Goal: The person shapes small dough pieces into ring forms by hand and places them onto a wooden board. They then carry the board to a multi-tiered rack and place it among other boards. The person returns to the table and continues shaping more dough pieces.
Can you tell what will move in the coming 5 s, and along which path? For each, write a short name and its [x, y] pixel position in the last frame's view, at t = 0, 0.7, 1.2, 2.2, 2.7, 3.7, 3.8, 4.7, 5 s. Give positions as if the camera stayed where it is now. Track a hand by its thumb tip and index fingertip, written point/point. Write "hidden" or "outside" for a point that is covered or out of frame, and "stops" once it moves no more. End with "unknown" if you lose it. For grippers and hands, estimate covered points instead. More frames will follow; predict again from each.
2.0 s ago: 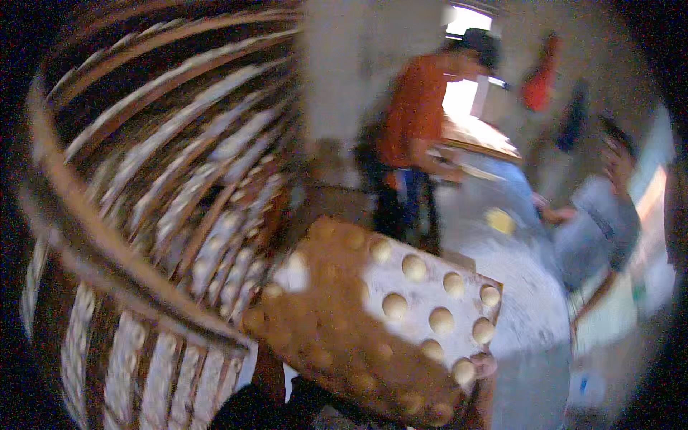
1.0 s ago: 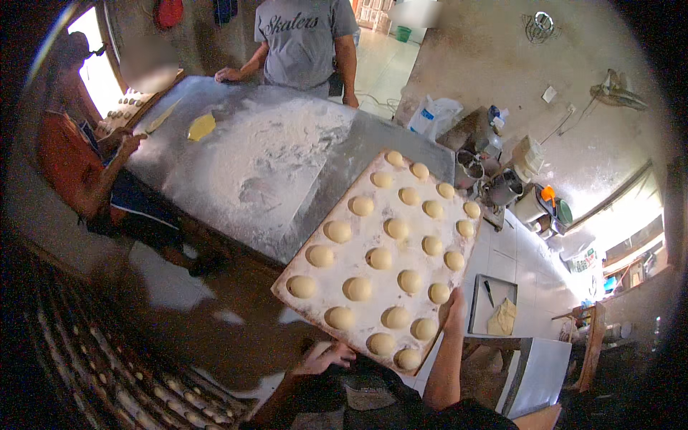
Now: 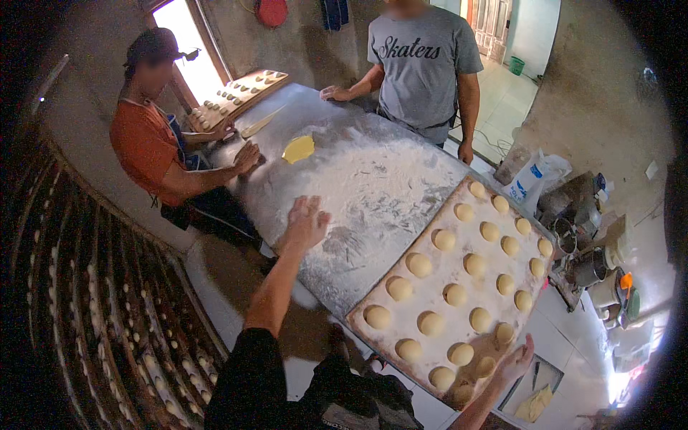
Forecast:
pale dough ball: [377, 316] [377, 316] [377, 316] [323, 240] hidden [356, 297] [375, 316] hidden hidden
pale dough ball: [409, 349] [409, 349] [409, 349] [400, 290] hidden [381, 309] [396, 339] [397, 346] [397, 346]
pale dough ball: [399, 288] [399, 288] [399, 288] [399, 288] [399, 288] [399, 288] [399, 288] [310, 201] [310, 201]
pale dough ball: [431, 324] [431, 324] [431, 324] [431, 324] [431, 324] [431, 324] [431, 324] [334, 199] [330, 194]
left hand: [322, 215]/[313, 197] [334, 226]/[342, 203] [352, 214]/[362, 193] [331, 246]/[332, 230] [332, 201]/[333, 179] [358, 293]/[361, 278] [372, 314]/[379, 297] [310, 200]/[313, 191] [332, 191]/[332, 174]
right hand: [520, 347]/[525, 337] [344, 221]/[355, 202] [367, 216]/[386, 203] [375, 300]/[389, 295] [337, 212]/[349, 196] [378, 307]/[395, 300] [398, 333]/[412, 328] [342, 205]/[352, 196] [342, 195]/[353, 179]

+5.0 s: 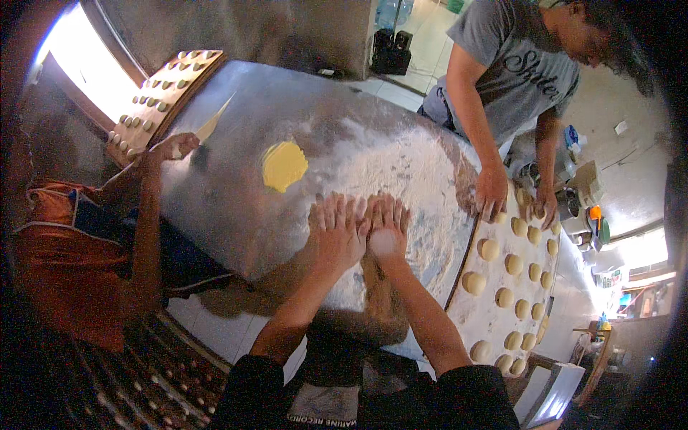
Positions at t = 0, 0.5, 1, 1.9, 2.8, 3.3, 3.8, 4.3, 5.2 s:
pale dough ball: [344, 247] [344, 247] [470, 314] stops
pale dough ball: [377, 240] [379, 239] [492, 320] stops
pale dough ball: [474, 283] [474, 283] [474, 283] [347, 239] [338, 234] [477, 281] stops
pale dough ball: [504, 298] [504, 298] [504, 298] [386, 233] [374, 220] [497, 285] [505, 292] stops
pale dough ball: [522, 310] [522, 310] [522, 310] [522, 310] [522, 310] [522, 310] [522, 310] [482, 287] [347, 249]
pale dough ball: [537, 311] [537, 311] [537, 311] [537, 311] [537, 311] [537, 311] [535, 310] [507, 278] [382, 235]
left hand: [365, 226]/[357, 202] [345, 257]/[338, 242] [464, 314]/[463, 301] [349, 245]/[347, 229] [335, 233]/[323, 218] [472, 278]/[470, 261] [505, 289]/[502, 274] [485, 292]/[484, 276] [347, 222]/[341, 207]
right hand: [368, 221]/[377, 197] [367, 250]/[382, 236] [488, 321]/[492, 311] [385, 234]/[391, 220] [371, 224]/[384, 207] [491, 283]/[498, 273] [526, 314]/[529, 309] [502, 275]/[508, 267] [387, 230]/[400, 214]

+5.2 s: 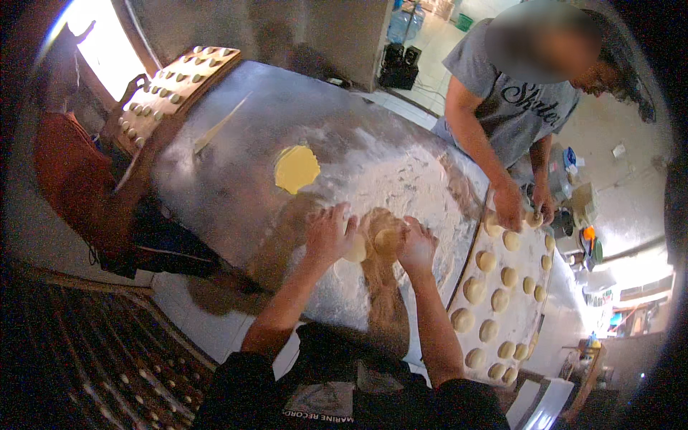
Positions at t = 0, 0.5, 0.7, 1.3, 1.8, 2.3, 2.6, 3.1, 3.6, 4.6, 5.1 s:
pale dough ball: [354, 247] [355, 252] [352, 251] [521, 314] stops
pale dough ball: [387, 236] [394, 253] [385, 256] [529, 318] stops
pale dough ball: [505, 347] [505, 347] [505, 347] [505, 347] [505, 347] [497, 327] [354, 255] hidden hidden [507, 339] [507, 339]
pale dough ball: hidden hidden hidden hidden hidden [525, 333] [398, 258] [406, 262] [415, 267] [523, 345] [523, 345]
pale dough ball: [497, 369] [497, 369] [497, 369] [497, 369] [497, 369] [497, 369] [497, 369] [497, 369] [497, 369] [409, 304] [352, 257]
pale dough ball: [509, 374] [509, 374] [509, 374] [509, 374] [509, 374] [509, 374] [509, 374] [509, 374] [509, 374] [504, 375] [403, 263]
left hand: [355, 221]/[350, 206] [355, 265]/[351, 244] [357, 262]/[355, 244] [513, 320]/[519, 313] [513, 327]/[521, 311] [495, 333]/[495, 318] [363, 260]/[357, 246] [374, 239]/[367, 215] [363, 261]/[355, 244] [491, 385]/[493, 373] [361, 265]/[355, 249]
right hand: [393, 233]/[405, 219] [388, 267]/[390, 254] [387, 266]/[387, 248] [517, 331]/[524, 321] [519, 330]/[528, 318] [513, 332]/[523, 321] [401, 265]/[404, 252] [372, 237]/[380, 215] [409, 271]/[411, 262] [500, 377]/[504, 373] [413, 265]/[416, 255]

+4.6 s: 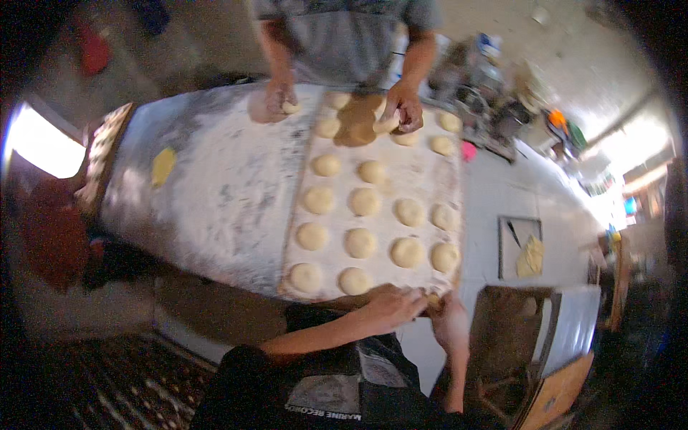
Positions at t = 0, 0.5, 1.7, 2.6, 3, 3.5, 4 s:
pale dough ball: [409, 212] [409, 212] [409, 212] [409, 212] [407, 205] [404, 197] [404, 197]
pale dough ball: [407, 252] [407, 252] [407, 252] [406, 240] [396, 237] stops
pale dough ball: [445, 257] [445, 257] [445, 257] [435, 244] [435, 247] [436, 242] [442, 244]
pale dough ball: [258, 235] [211, 212] [211, 213] [394, 287] [394, 287] [394, 287] [398, 281]
pale dough ball: [434, 301] [234, 198] [234, 199] [432, 288] stops
left hand: [416, 317]/[414, 300] [215, 215]/[208, 204] [213, 222]/[209, 210] [409, 254]/[418, 230] [410, 217]/[416, 192] [404, 260]/[416, 241] [404, 302]/[413, 287]
right hand: [432, 304]/[440, 297] [243, 196]/[247, 187] [235, 206]/[246, 188] [433, 258]/[431, 240] [432, 217]/[429, 200] [434, 264]/[426, 243] [433, 302]/[428, 278]

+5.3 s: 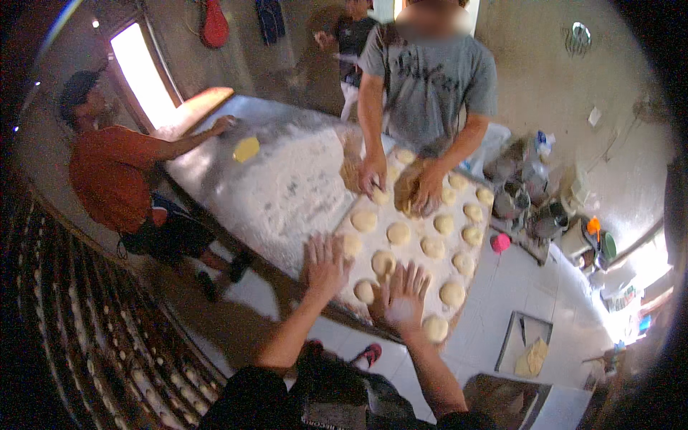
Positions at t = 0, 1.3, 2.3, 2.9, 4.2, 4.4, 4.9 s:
plain brown wooden board: hidden hidden [297, 329] [293, 427] [409, 240] [411, 242] [411, 235]
left hand: [354, 259]/[345, 234] [236, 291]/[244, 293] [235, 306]/[241, 309] [240, 383]/[246, 379] [335, 242]/[326, 242] [332, 245]/[325, 237] [381, 283]/[385, 260]
right hand: [387, 286]/[406, 263] [323, 290]/[335, 283] [344, 342]/[357, 346] outside [464, 294]/[469, 304] [461, 297]/[472, 301] [377, 284]/[395, 264]

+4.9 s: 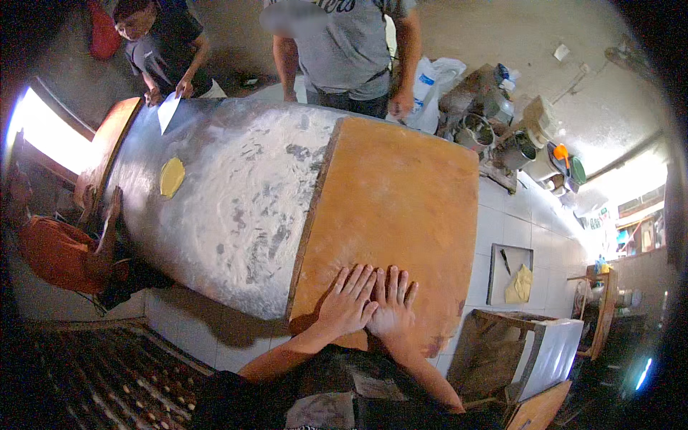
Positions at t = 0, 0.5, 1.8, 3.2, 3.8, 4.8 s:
left hand: [376, 304]/[372, 275] [371, 306]/[371, 281] [375, 248]/[378, 224] [380, 176]/[389, 158] [383, 162]/[384, 138] [371, 216]/[365, 188]
right hand: [370, 299]/[384, 272] [370, 308]/[381, 281] [377, 250]/[391, 224] [390, 170]/[402, 151] [432, 162]/[450, 147] [433, 218]/[452, 200]

